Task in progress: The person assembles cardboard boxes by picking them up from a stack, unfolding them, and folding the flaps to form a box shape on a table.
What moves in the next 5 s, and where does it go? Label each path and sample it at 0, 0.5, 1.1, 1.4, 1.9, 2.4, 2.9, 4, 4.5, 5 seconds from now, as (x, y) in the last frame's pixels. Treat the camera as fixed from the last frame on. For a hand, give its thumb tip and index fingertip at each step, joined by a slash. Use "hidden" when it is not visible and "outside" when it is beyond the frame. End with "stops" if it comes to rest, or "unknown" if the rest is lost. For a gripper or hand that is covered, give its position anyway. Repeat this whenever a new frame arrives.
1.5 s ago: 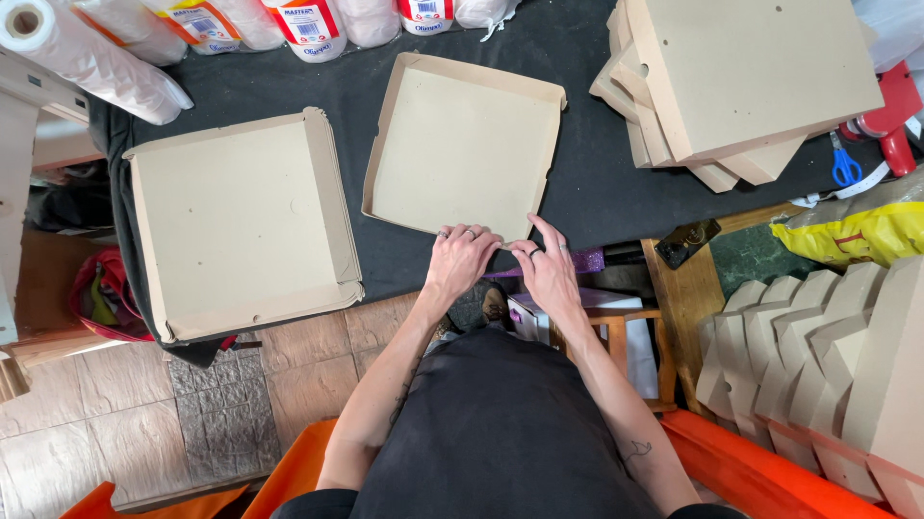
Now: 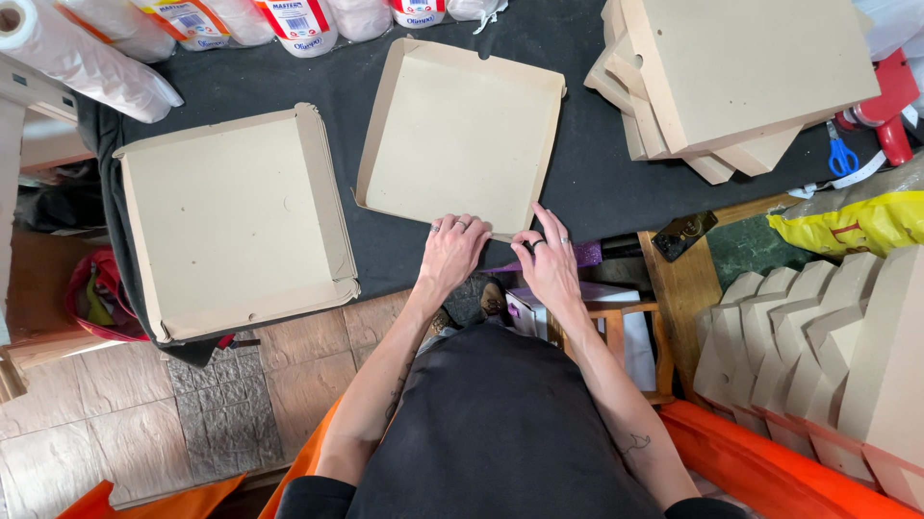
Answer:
brown cardboard box tray: (461, 138) (470, 150) (412, 161) (225, 183) (231, 224) (227, 228) (237, 227) stops
left hand: (491, 233)/(481, 234) (468, 249)/(469, 237) (376, 268)/(385, 225) (287, 277)/(279, 275) (265, 290)/(268, 299) (255, 299)/(246, 327) (180, 313)/(176, 328) (299, 215)/(256, 189) (378, 229)/(357, 205) (529, 262)/(520, 223)
right hand: (513, 245)/(517, 241) (550, 255)/(548, 255) (525, 246)/(534, 222) (486, 253)/(501, 221) (480, 257)/(493, 224) (480, 259)/(495, 225) (480, 260)/(494, 226) (492, 255)/(493, 237) (727, 160)/(732, 189) (654, 176)/(702, 193)

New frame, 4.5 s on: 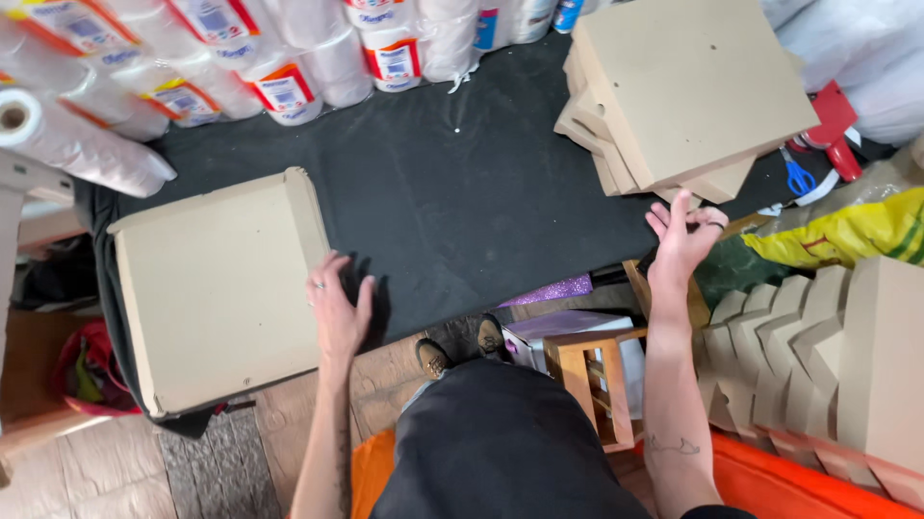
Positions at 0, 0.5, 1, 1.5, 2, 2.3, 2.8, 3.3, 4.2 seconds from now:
brown cardboard box tray: (693, 87) (672, 128) (560, 212) (485, 226) (447, 227) (441, 224) (443, 222) (447, 222) (460, 205)
left hand: (370, 280)/(348, 259) (517, 300)/(506, 263) (472, 238)/(459, 232) (399, 279)/(390, 258) (344, 272)/(354, 244) (387, 258)/(370, 234) (507, 290)/(495, 290) (501, 287)/(494, 288) (444, 307)/(421, 277)
right hand: (689, 192)/(698, 217) (624, 212)/(671, 223) (586, 318)/(585, 304) (583, 256)/(591, 218) (555, 229)/(544, 202) (523, 247)/(519, 218) (533, 292)/(531, 286) (542, 288)/(540, 284) (519, 305)/(522, 297)

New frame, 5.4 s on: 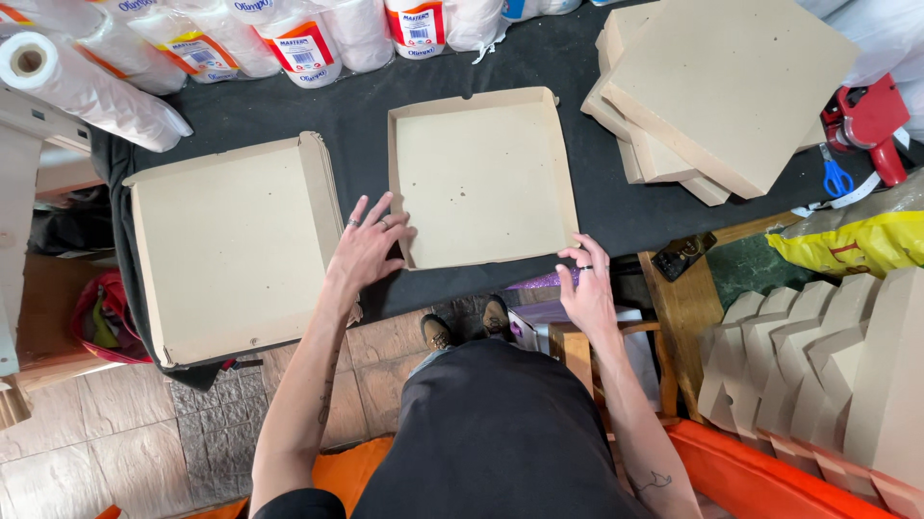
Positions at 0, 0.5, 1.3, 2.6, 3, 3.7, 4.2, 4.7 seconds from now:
brown cardboard box tray: (482, 179) (469, 167) (468, 168) (477, 169) (478, 173) (481, 197) (231, 190) (227, 251)
left hand: (401, 268)/(411, 235) (498, 257)/(488, 258) (494, 259)/(489, 260) (504, 265)/(499, 266) (501, 267)/(495, 268) (434, 271)/(459, 241) (281, 284)/(279, 276) (265, 301)/(253, 316)
right hand: (559, 267)/(561, 257) (518, 273)/(520, 264) (518, 270)/(518, 268) (514, 278)/(519, 274) (523, 280)/(523, 277) (577, 285)/(582, 280) (513, 283)/(524, 254) (503, 288)/(505, 257)

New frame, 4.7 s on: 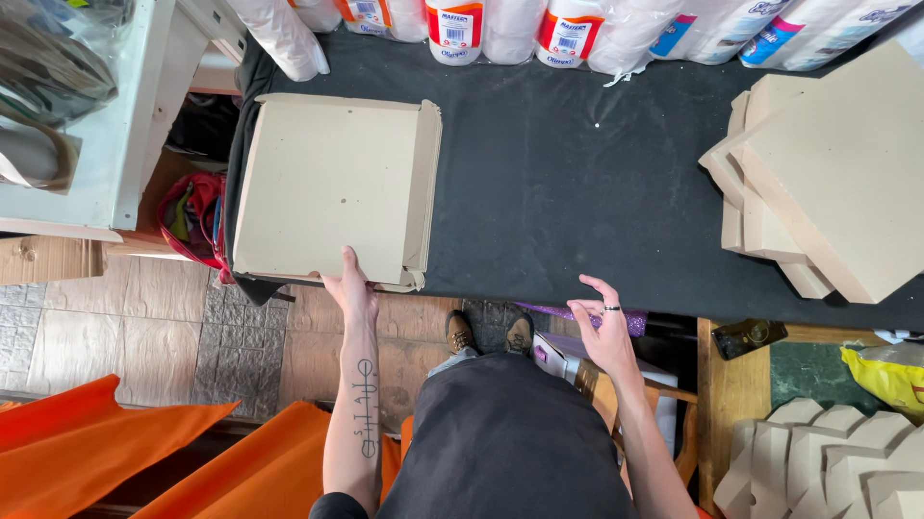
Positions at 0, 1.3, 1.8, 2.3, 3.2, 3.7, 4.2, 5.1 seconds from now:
brown cardboard box tray: (335, 187) (340, 191) (353, 188) (357, 196) stops
brown cardboard box tray: (852, 170) (852, 170) (852, 170) (851, 188) (603, 288) (580, 245) (564, 208) (567, 207)
left hand: (349, 244)/(330, 253) (365, 205)/(335, 187) (409, 207)/(374, 175) (527, 261)/(531, 251) (521, 233)/(524, 239) (471, 237)/(482, 204) (467, 229)/(489, 180) (605, 296)/(605, 295)
right hand: (577, 306)/(588, 278) (571, 303)/(580, 278) (812, 288)/(833, 317) (836, 288)/(881, 307) (688, 350)/(685, 330) (704, 291)/(698, 259) (646, 273)/(655, 250) (627, 309)/(624, 305)

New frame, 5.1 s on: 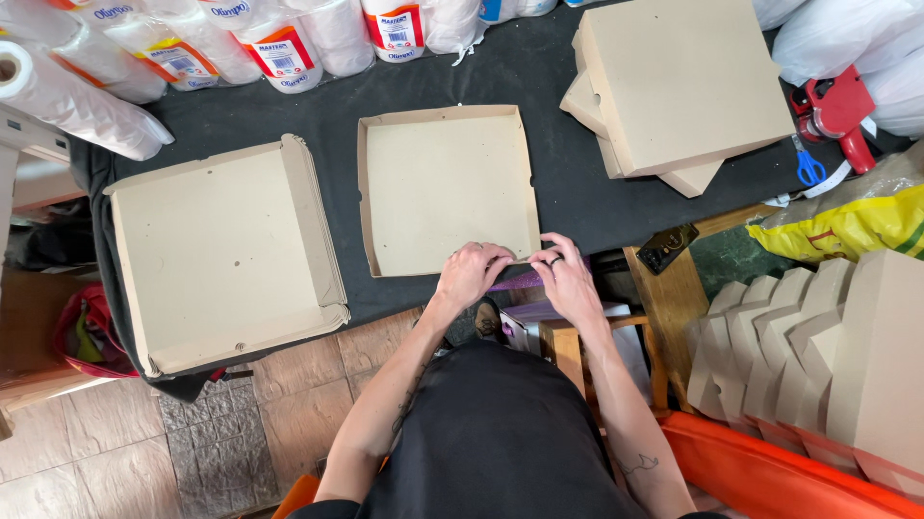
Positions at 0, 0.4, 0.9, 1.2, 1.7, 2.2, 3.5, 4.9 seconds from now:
brown cardboard box tray: (448, 190) (450, 194) (458, 172) (451, 172) (458, 176) (470, 174) (446, 176) (444, 194)
left hand: (511, 261)/(511, 259) (381, 270)/(409, 249) (471, 278)/(448, 264) (491, 260)/(486, 258) (452, 249)/(468, 247) (434, 279)/(419, 250) (378, 265)/(384, 245) (427, 274)/(434, 240)
right hand: (535, 265)/(532, 262) (559, 262)/(555, 258) (483, 294)/(486, 283) (507, 268)/(510, 264) (534, 274)/(534, 271) (535, 264)/(534, 255) (534, 262)/(528, 248) (539, 280)/(537, 278)

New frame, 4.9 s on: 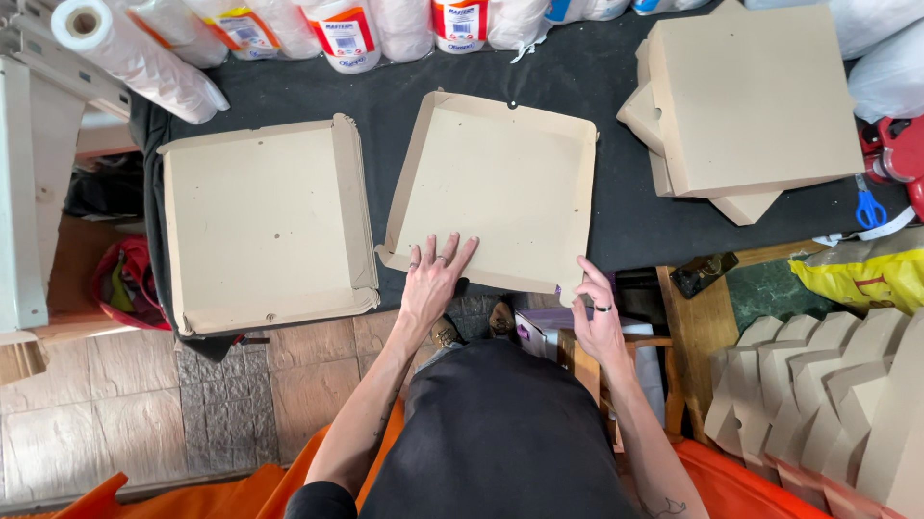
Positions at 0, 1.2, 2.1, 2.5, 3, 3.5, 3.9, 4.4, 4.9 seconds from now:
brown cardboard box tray: (492, 195) (260, 226) (272, 226) (269, 227) (258, 237) stops
brown cardboard box tray: (754, 101) (754, 101) (754, 101) (754, 101) (754, 101) (754, 101) (751, 106) (673, 188) (591, 229)
left hand: (461, 271)/(473, 238) (271, 282)/(271, 308) (191, 311)/(206, 319) (208, 311)/(177, 348) (315, 237)/(273, 215) (350, 243)/(335, 222) (513, 330)/(519, 313) (558, 235)/(544, 210) (509, 221)/(492, 207)
right hand: (576, 293)/(575, 291) (520, 276)/(530, 248) (518, 275)/(529, 244) (518, 274)/(529, 246) (519, 277)/(524, 259) (668, 206)/(682, 226) (706, 178)/(726, 204) (623, 265)/(643, 268) (703, 301)/(670, 284)

